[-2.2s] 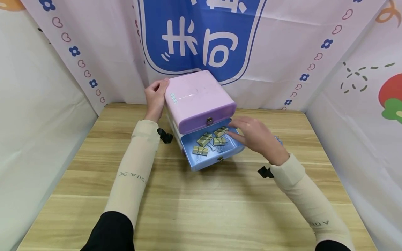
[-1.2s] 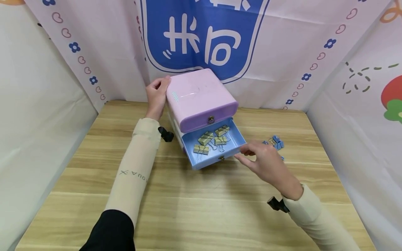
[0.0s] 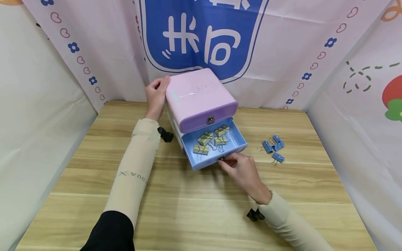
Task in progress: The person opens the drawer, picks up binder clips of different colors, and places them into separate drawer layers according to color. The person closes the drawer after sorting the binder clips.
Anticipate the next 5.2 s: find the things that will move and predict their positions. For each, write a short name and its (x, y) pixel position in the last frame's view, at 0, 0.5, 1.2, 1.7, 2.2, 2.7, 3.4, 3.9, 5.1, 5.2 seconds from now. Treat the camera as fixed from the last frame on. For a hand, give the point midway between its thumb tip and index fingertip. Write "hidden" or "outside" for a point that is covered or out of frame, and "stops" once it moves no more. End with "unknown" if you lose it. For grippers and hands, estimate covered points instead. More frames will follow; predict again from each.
light blue drawer: (214, 145) (214, 145) (215, 144) (213, 141) (211, 138) (209, 136) (206, 132) stops
right hand: (215, 163) (215, 164) (215, 159) (212, 154) (210, 148) (206, 142) (203, 136) (203, 135) (207, 124) (206, 124)

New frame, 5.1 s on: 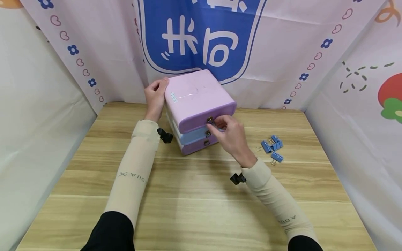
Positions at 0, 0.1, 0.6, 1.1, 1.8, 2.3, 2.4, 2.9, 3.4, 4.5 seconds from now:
purple top drawer: (208, 119) (208, 119) (208, 119) (209, 119) (212, 123) (214, 126) (214, 127) (214, 129) stops
right hand: (206, 125) (205, 124) (205, 125) (205, 125) (211, 133) (214, 138) (214, 139) (216, 142) (217, 147) (240, 147)

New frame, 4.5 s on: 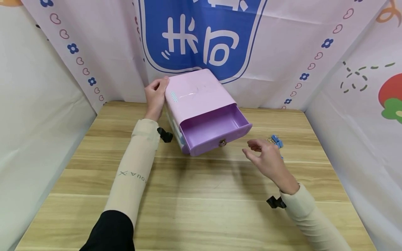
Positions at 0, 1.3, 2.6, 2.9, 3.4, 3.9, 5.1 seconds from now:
blue binder clip: hidden (264, 144) (259, 136) (259, 129) (262, 116) (252, 109) (227, 122)
right hand: (240, 147) (258, 143) (258, 131) (259, 125) (263, 112) (253, 105) (221, 116)

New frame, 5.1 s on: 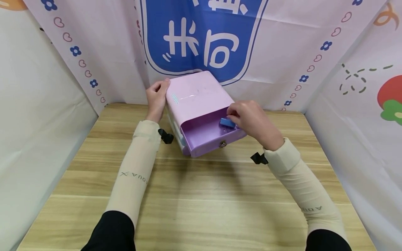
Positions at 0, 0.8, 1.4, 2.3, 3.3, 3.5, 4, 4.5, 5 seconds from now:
blue binder clip: (276, 158) (276, 158) (276, 158) (276, 158) (275, 157) (275, 157) (275, 155) (274, 146) (271, 138)
right hand: (222, 117) (230, 118) (253, 122) (268, 145) (270, 159) (271, 158) (271, 153) (272, 143) (268, 136)

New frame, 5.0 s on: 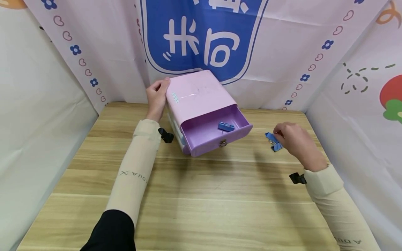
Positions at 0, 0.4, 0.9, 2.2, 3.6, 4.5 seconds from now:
blue binder clip: (271, 137) (269, 130) (267, 119) (218, 118) (208, 132) (209, 137)
right hand: (269, 136) (266, 129) (266, 118) (216, 115) (204, 126) (225, 121)

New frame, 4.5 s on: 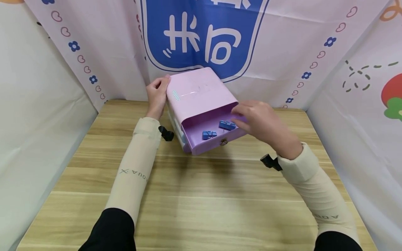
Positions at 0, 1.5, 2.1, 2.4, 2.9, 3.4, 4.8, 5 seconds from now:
blue binder clip: (278, 145) (278, 145) (278, 145) (278, 146) (282, 147) (284, 144) (279, 125) (277, 123)
right hand: (227, 119) (273, 133) (272, 138) (273, 141) (276, 142) (282, 140) (276, 120) (274, 119)

